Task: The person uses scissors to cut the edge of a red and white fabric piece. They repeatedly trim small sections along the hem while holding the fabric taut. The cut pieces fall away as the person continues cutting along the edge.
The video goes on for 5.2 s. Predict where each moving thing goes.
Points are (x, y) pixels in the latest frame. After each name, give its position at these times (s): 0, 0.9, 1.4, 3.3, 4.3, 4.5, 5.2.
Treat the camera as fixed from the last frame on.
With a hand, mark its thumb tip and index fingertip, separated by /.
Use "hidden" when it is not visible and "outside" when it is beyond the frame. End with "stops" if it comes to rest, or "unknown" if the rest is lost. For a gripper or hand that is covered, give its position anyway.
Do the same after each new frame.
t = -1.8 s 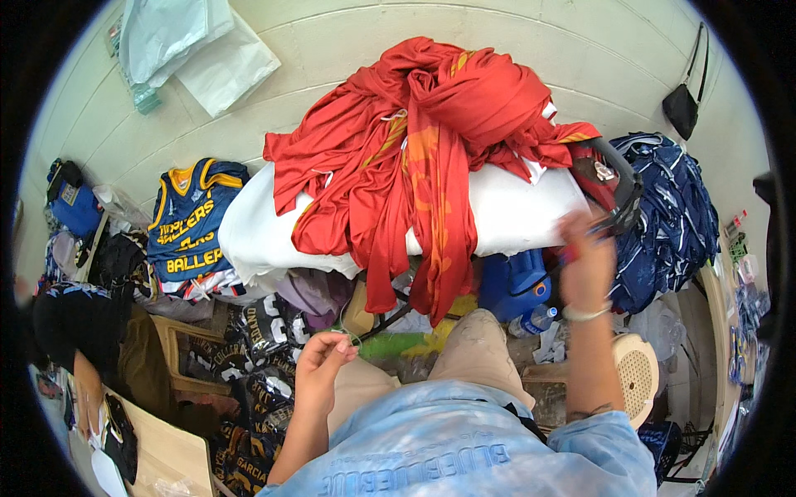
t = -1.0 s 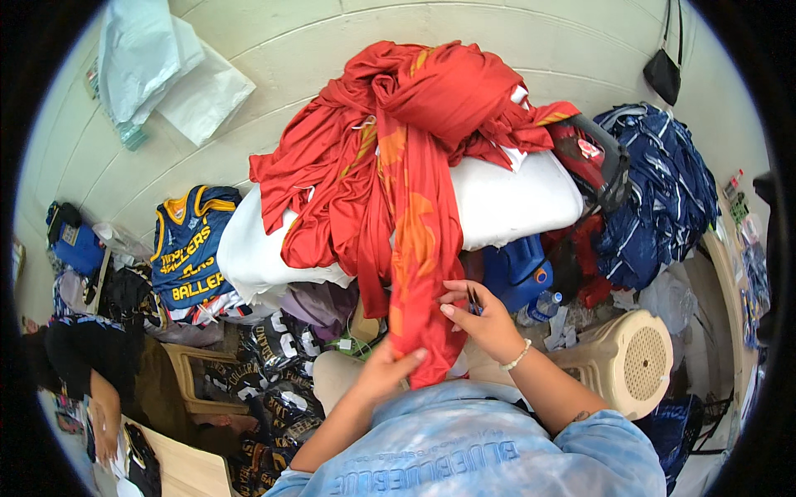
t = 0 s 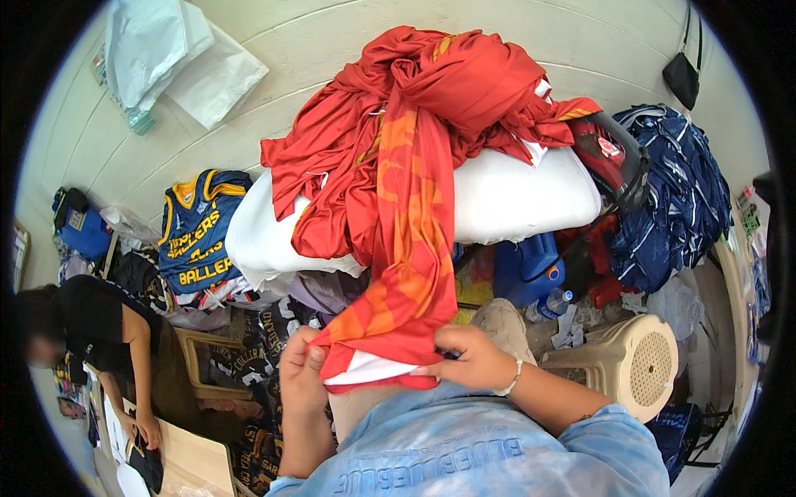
red jersey with orange print and white inside: (410, 255) (414, 233) (414, 203) (435, 236) (417, 228) (411, 240) (411, 231)
blue and red thread snips: (448, 353) (484, 313) (432, 276) (475, 347) (485, 180) (461, 266) (450, 329)
left hand: (321, 348)/(331, 347) (400, 326)/(398, 302) (414, 332)/(370, 306) (389, 357)/(400, 329) (392, 326)/(396, 320) (379, 319)/(397, 298) (388, 319)/(382, 284)
right hand: (420, 375)/(430, 360) (437, 323)/(445, 314) (387, 290)/(399, 279) (447, 362)/(446, 346) (429, 201)/(425, 163) (425, 286)/(431, 255) (434, 349)/(443, 316)

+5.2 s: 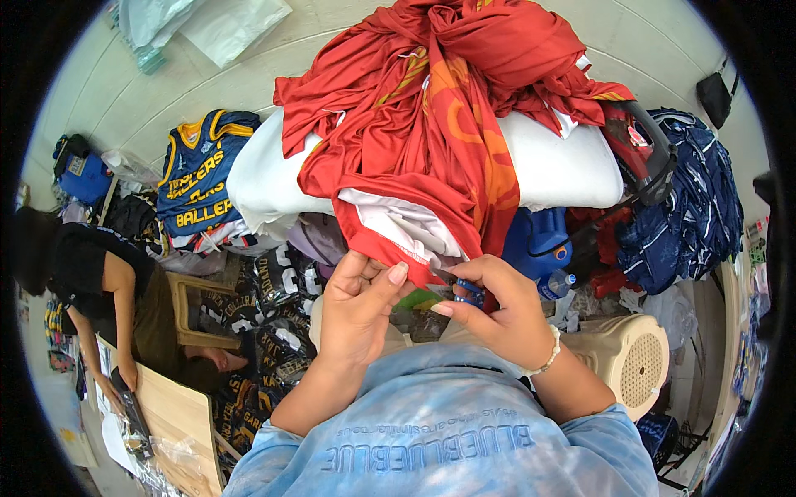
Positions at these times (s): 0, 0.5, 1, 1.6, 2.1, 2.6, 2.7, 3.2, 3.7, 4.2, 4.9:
blue and red thread snips: (461, 290) (460, 289) (457, 289) (466, 308) (500, 334) (503, 287) (486, 293) (469, 295) (462, 300) (465, 298) (473, 297)
left hand: (396, 270)/(393, 232) (403, 281)/(396, 233) (404, 282)/(396, 232) (418, 291)/(400, 231) (404, 267)/(396, 228) (430, 284)/(408, 233) (430, 285)/(410, 235) (420, 286)/(394, 230) (417, 283)/(390, 229) (416, 286)/(391, 230) (412, 277)/(386, 229)
right hand: (442, 310)/(456, 274) (438, 306)/(452, 275) (440, 308)/(454, 278) (447, 313)/(453, 289) (470, 353)/(481, 335) (470, 309)/(482, 282) (458, 313)/(471, 285) (451, 316)/(469, 286) (444, 320)/(464, 291) (445, 315)/(467, 291) (454, 313)/(470, 292)

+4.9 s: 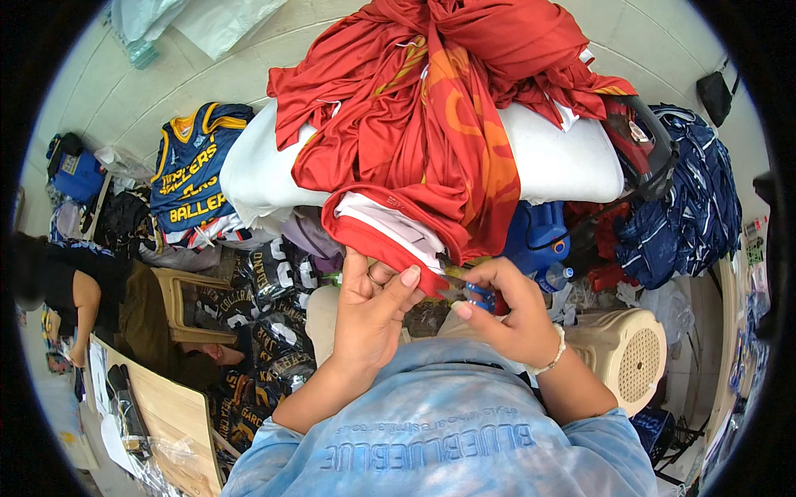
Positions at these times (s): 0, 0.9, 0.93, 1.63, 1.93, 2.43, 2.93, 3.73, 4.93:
blue and red thread snips: (474, 293) (471, 298) (467, 299) (475, 298) (473, 298) (468, 293) (470, 294) (478, 241) (496, 293)
left hand: (412, 273)/(384, 223) (426, 294)/(395, 235) (426, 294)/(395, 236) (413, 272)/(359, 218) (418, 278)/(365, 222) (421, 280)/(364, 222) (426, 286)/(366, 225) (405, 275)/(394, 235) (390, 259)/(368, 214)
right hand: (454, 310)/(471, 288) (448, 308)/(466, 290) (448, 309)/(466, 292) (454, 312)/(469, 289) (453, 310)/(468, 287) (448, 302)/(465, 285) (451, 304)/(467, 285) (447, 249)/(453, 241) (460, 304)/(472, 289)

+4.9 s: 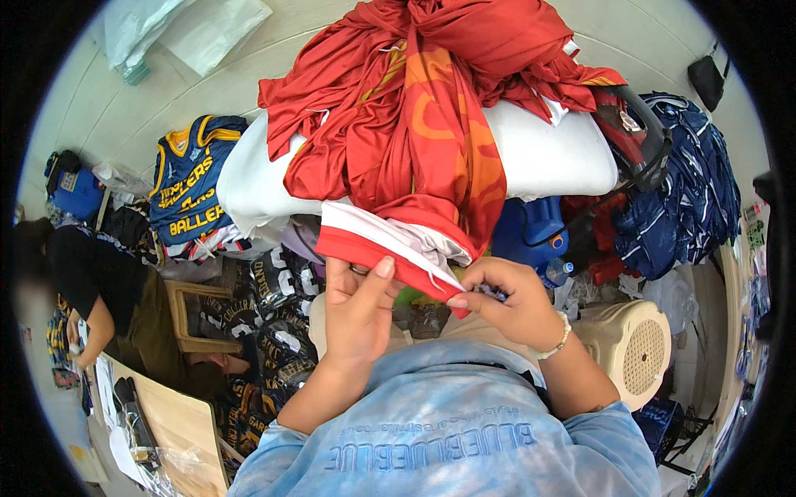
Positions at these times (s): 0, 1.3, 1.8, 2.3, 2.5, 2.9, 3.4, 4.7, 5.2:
blue and red thread snips: (490, 292) (449, 293) (450, 291) (450, 293) (450, 296) (451, 295) (453, 287) (449, 296) (455, 291)
left hand: (382, 263)/(359, 220) (388, 276)/(372, 231) (389, 278)/(371, 236) (390, 281)/(372, 237) (389, 280)/(369, 237) (391, 282)/(368, 238) (395, 283)/(373, 238) (394, 283)/(385, 246) (404, 289)/(398, 258)
right hand: (455, 305)/(466, 288) (433, 315)/(445, 276) (431, 311)/(447, 280) (432, 315)/(446, 286) (432, 315)/(448, 287) (433, 312)/(449, 286) (434, 312)/(448, 291) (427, 314)/(447, 284) (435, 309)/(453, 282)

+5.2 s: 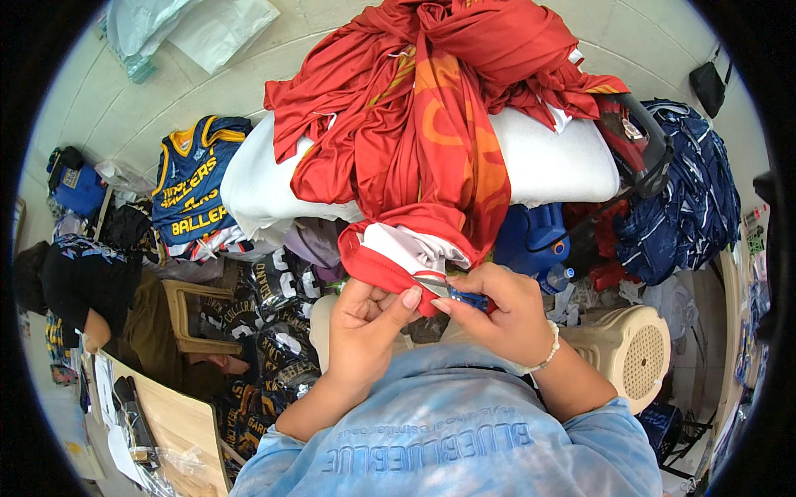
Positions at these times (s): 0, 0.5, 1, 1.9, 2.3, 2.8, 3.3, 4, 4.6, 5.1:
left hand: (411, 293)/(405, 263) (389, 273)/(383, 241) (400, 284)/(394, 248) (388, 271)/(384, 237) (386, 272)/(373, 229) (393, 282)/(378, 235) (393, 283)/(380, 240) (394, 284)/(377, 240) (394, 273)/(368, 228) (388, 269)/(365, 225)
right hand: (441, 313)/(460, 286) (446, 314)/(458, 291) (436, 318)/(455, 289) (435, 312)/(446, 297) (440, 317)/(454, 291) (426, 313)/(445, 283) (428, 309)/(446, 284) (432, 312)/(450, 287) (438, 312)/(452, 293) (439, 313)/(456, 284)

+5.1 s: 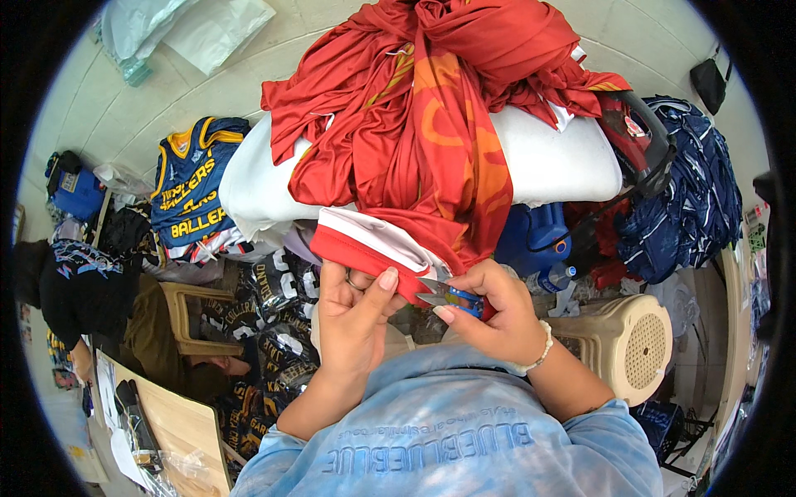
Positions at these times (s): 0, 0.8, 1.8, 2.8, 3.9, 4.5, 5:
left hand: (389, 274)/(365, 229) (393, 285)/(368, 238) (384, 279)/(367, 239) (404, 290)/(387, 246) (414, 291)/(396, 246) (406, 284)/(388, 237) (413, 302)/(392, 251)

